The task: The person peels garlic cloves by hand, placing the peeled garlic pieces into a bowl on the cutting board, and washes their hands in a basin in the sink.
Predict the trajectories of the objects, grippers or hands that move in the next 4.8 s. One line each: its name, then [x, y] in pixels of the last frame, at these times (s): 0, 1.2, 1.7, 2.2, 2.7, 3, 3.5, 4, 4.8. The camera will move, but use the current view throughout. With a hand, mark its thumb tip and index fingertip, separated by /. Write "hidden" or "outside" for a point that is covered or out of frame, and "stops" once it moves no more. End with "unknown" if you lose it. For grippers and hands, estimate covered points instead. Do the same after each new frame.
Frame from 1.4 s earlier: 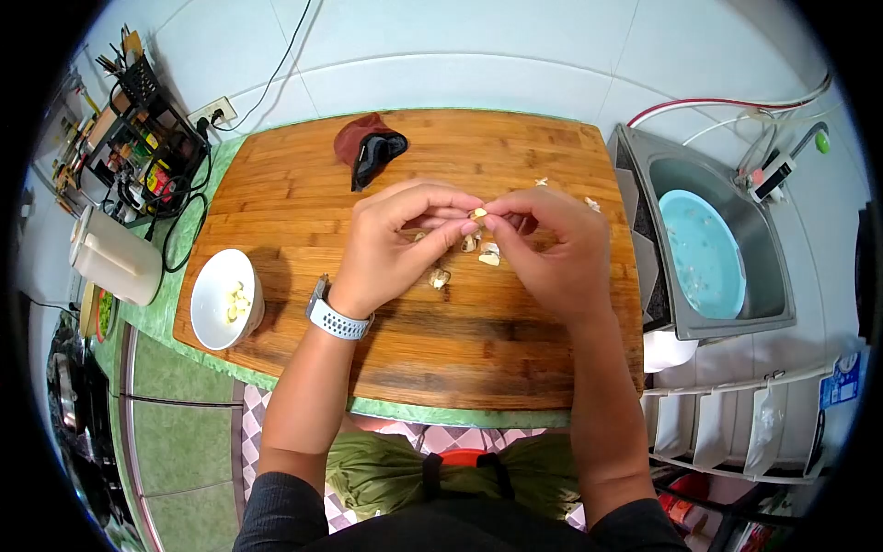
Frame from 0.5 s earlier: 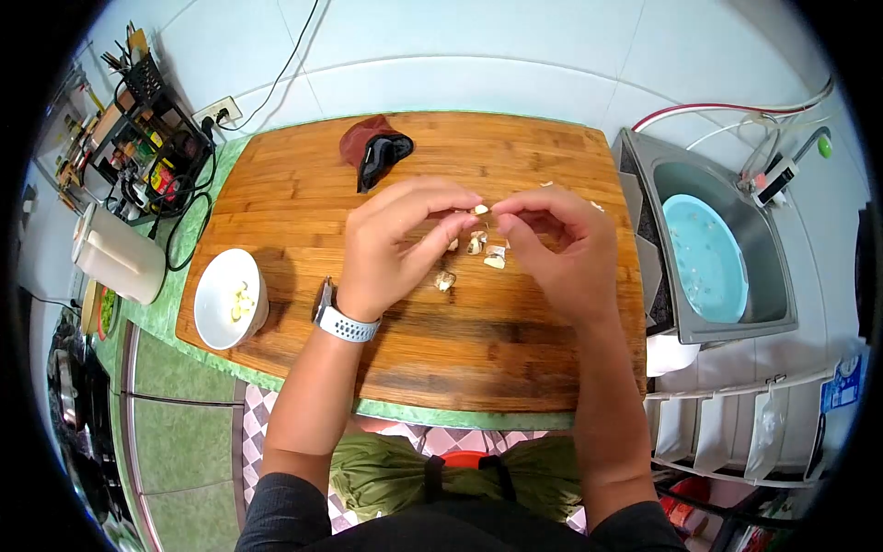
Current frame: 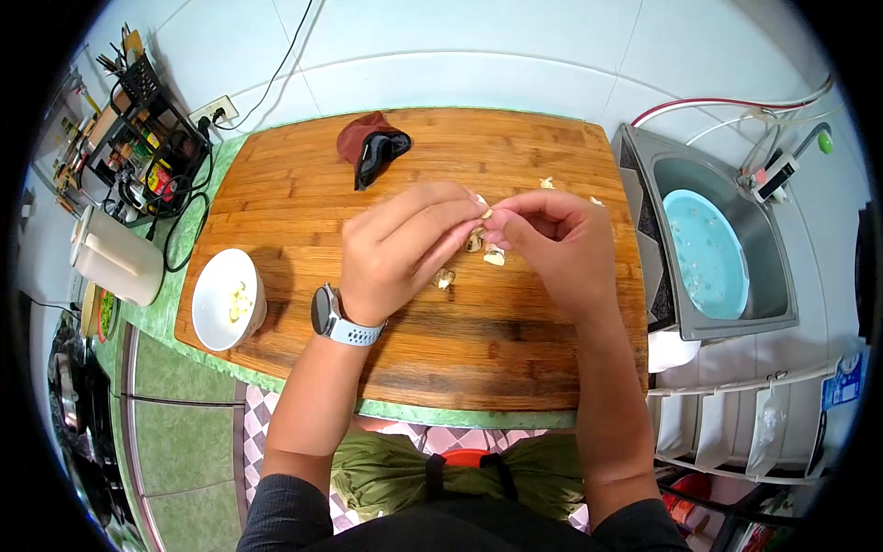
garlic clove: [484, 208] [484, 205] [487, 209] [489, 213] [486, 214] [474, 208] [464, 201] [482, 204] [490, 211]
left hand: [463, 219]/[472, 204] [469, 217]/[472, 192] [472, 222]/[476, 198] [481, 221]/[482, 201] [473, 217]/[478, 173] [477, 223]/[475, 194] [461, 204]/[469, 179] [477, 212]/[482, 176] [477, 220]/[483, 205]
right hand: [498, 217]/[494, 212] [515, 207]/[514, 209] [503, 216]/[502, 211] [503, 217]/[507, 213] [505, 216]/[501, 212] [494, 219]/[491, 213] [515, 204]/[510, 198] [497, 214]/[496, 190] [507, 214]/[507, 205]

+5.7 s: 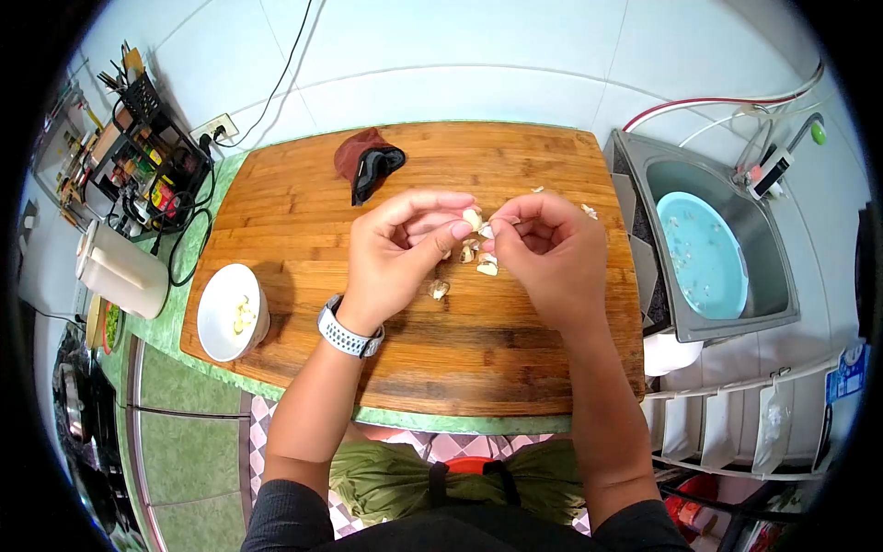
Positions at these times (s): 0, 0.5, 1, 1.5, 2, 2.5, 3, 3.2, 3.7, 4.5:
garlic clove: [472, 218] [454, 215] [460, 220] [465, 224] [464, 218] [474, 217] stops
left hand: [464, 227]/[464, 198] [451, 219]/[453, 202] [456, 221]/[455, 207] [464, 229]/[460, 213] [460, 224]/[464, 205] [467, 232]/[472, 203] [471, 234]/[479, 210] [473, 234]/[479, 212] [472, 235]/[478, 207] [468, 231]/[476, 202]
right hand: [495, 227]/[499, 221] [496, 226]/[497, 219] [482, 234]/[481, 212] [488, 237]/[496, 227] [507, 213]/[508, 205] [488, 230]/[489, 214] [493, 228]/[493, 218] stops

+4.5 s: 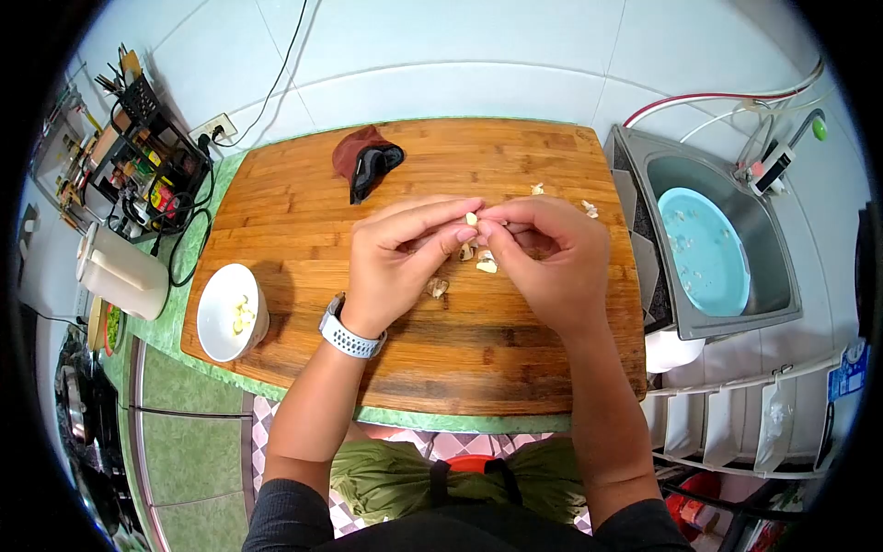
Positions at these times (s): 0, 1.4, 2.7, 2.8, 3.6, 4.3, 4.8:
garlic clove: [472, 219] [310, 155] hidden hidden hidden hidden hidden
garlic clove: [486, 262] [486, 262] [486, 262] [486, 262] [488, 244] [470, 223] [470, 223]
left hand: [464, 231]/[472, 201] [294, 166]/[304, 133] [340, 273]/[332, 257] [379, 260]/[371, 245] [425, 211]/[431, 185] [458, 226]/[457, 210] [461, 230]/[458, 198]
right hand: [490, 227]/[494, 214] [672, 169]/[666, 167] [742, 234]/[738, 219] [725, 224]/[719, 207] [488, 246]/[485, 233] [479, 238]/[480, 213] [492, 215]/[491, 209]

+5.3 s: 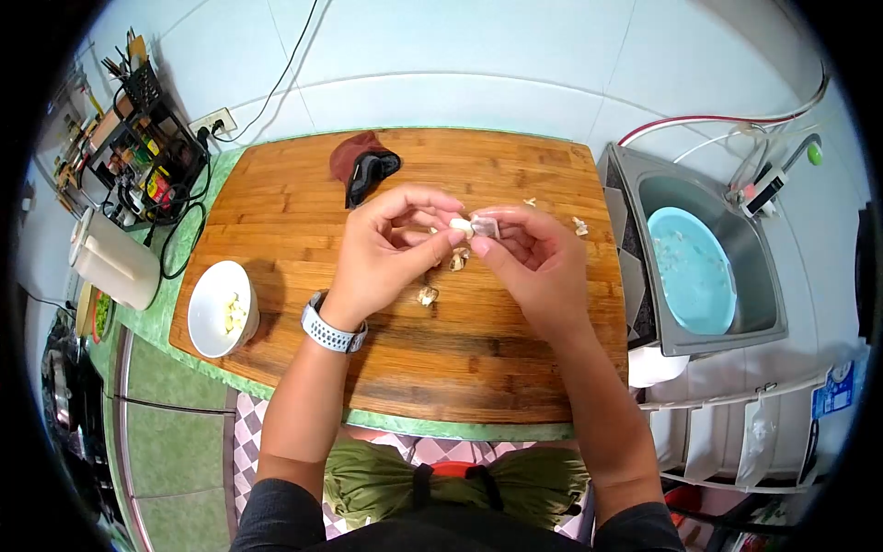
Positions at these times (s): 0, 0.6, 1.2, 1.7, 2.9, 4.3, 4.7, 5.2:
garlic clove: [462, 226] [465, 226] [224, 195] hidden hidden hidden hidden hidden
garlic clove: [458, 259] [458, 259] [458, 259] [458, 259] [458, 249] [439, 217] [439, 214] [449, 224]
left hand: [456, 239]/[453, 206] [456, 238]/[458, 216] [214, 204]/[208, 184] [201, 304]/[198, 295] [434, 238]/[435, 217] [439, 224]/[447, 207] [436, 222]/[441, 199] [445, 236]/[448, 212]
right hand: [481, 238]/[483, 214] [500, 225]/[496, 220] [667, 171]/[671, 169] [737, 279]/[738, 269] [460, 261]/[460, 246] [473, 242]/[484, 218] [477, 247]/[482, 232] [476, 236]/[476, 230]

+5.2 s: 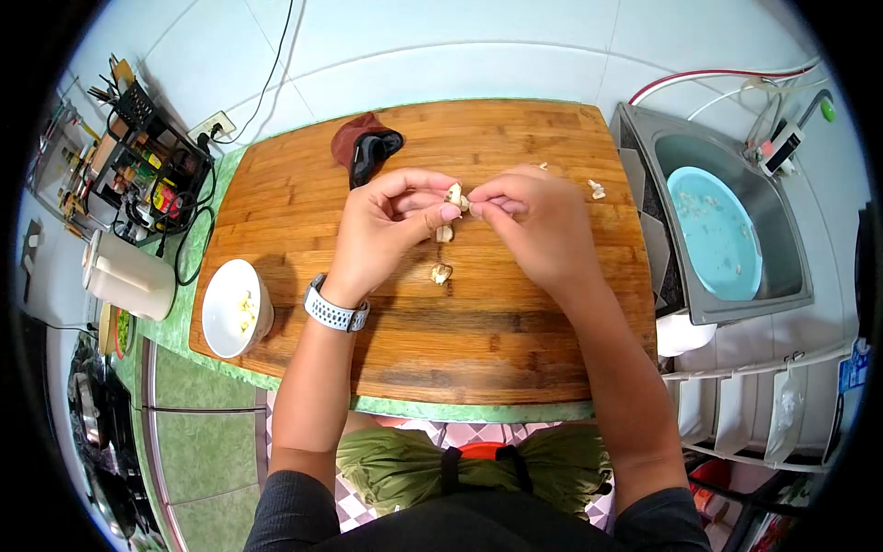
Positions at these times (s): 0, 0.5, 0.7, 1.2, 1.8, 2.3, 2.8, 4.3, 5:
garlic clove: [455, 196] [460, 201] [463, 205] [460, 195] [457, 198] [461, 195] [453, 193] [463, 198] [439, 190]
left hand: [450, 209]/[451, 184] [454, 211]/[452, 191] [456, 217]/[455, 195] [454, 199]/[459, 173] [452, 209]/[450, 184] [461, 208]/[469, 183] [453, 204]/[461, 181] [462, 216]/[462, 191] [437, 198]/[448, 184]
right hand: [484, 206]/[484, 200] [479, 200]/[475, 199] [480, 202]/[479, 202] [480, 192]/[479, 191] [474, 198]/[473, 194] [478, 197]/[478, 197] [479, 192]/[479, 185] [480, 200]/[492, 194] [498, 174]/[498, 168]

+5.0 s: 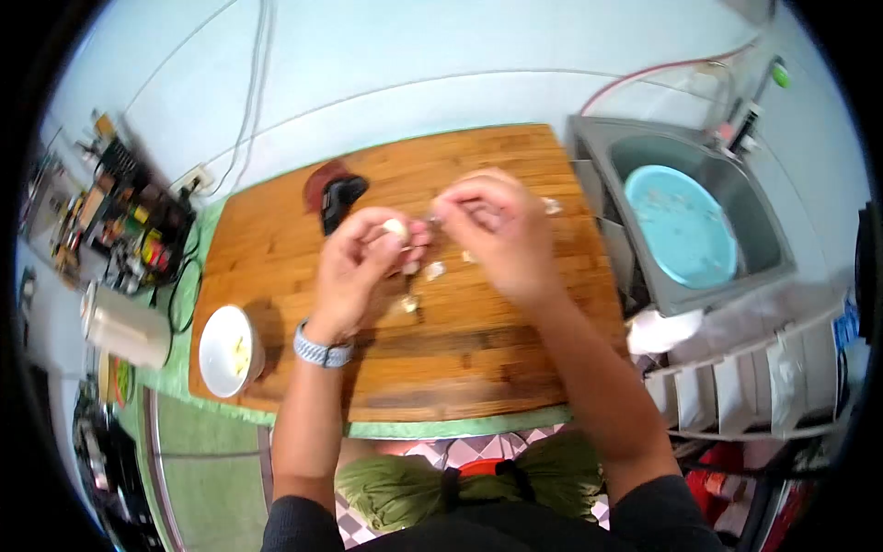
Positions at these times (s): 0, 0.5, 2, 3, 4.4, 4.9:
garlic clove: [395, 228] [193, 278] hidden hidden hidden hidden
left hand: [392, 235]/[402, 222] [198, 284]/[198, 270] [398, 237]/[407, 220] [406, 249]/[409, 227] [412, 246]/[410, 236] [414, 251]/[413, 239]
right hand: [442, 207]/[441, 202] [683, 161]/[684, 147] [422, 234]/[421, 221] [420, 240]/[418, 228] [439, 226]/[437, 225] [552, 190]/[545, 179]

